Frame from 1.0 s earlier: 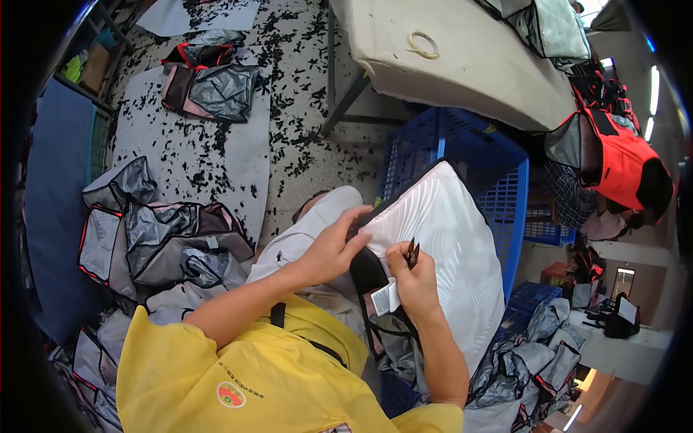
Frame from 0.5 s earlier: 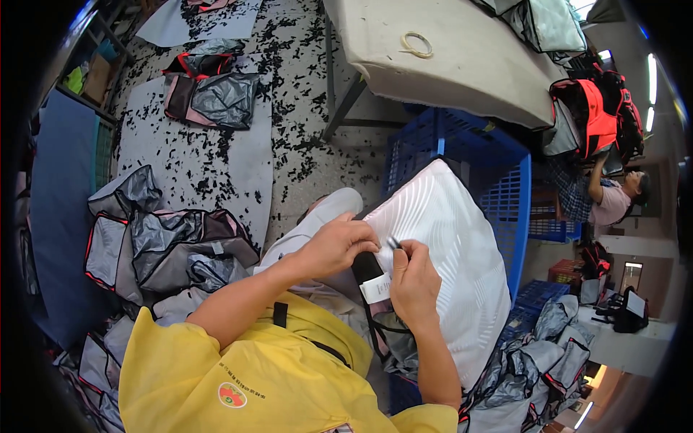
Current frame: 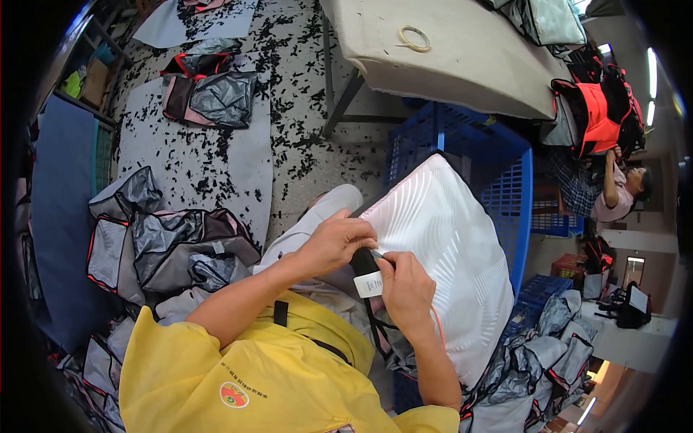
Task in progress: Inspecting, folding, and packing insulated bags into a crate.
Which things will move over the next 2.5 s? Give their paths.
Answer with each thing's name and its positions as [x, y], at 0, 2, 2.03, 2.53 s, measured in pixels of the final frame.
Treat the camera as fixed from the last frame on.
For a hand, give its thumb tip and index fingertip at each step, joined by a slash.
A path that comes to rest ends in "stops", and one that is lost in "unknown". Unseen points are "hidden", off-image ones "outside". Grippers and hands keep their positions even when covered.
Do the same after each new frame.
left hand: [372, 244]/[370, 242] [370, 268]/[383, 256] [366, 267]/[381, 253] [355, 264]/[368, 247]
right hand: [381, 261]/[391, 260] [408, 271]/[407, 245] [400, 283]/[406, 243] [394, 261]/[395, 244]

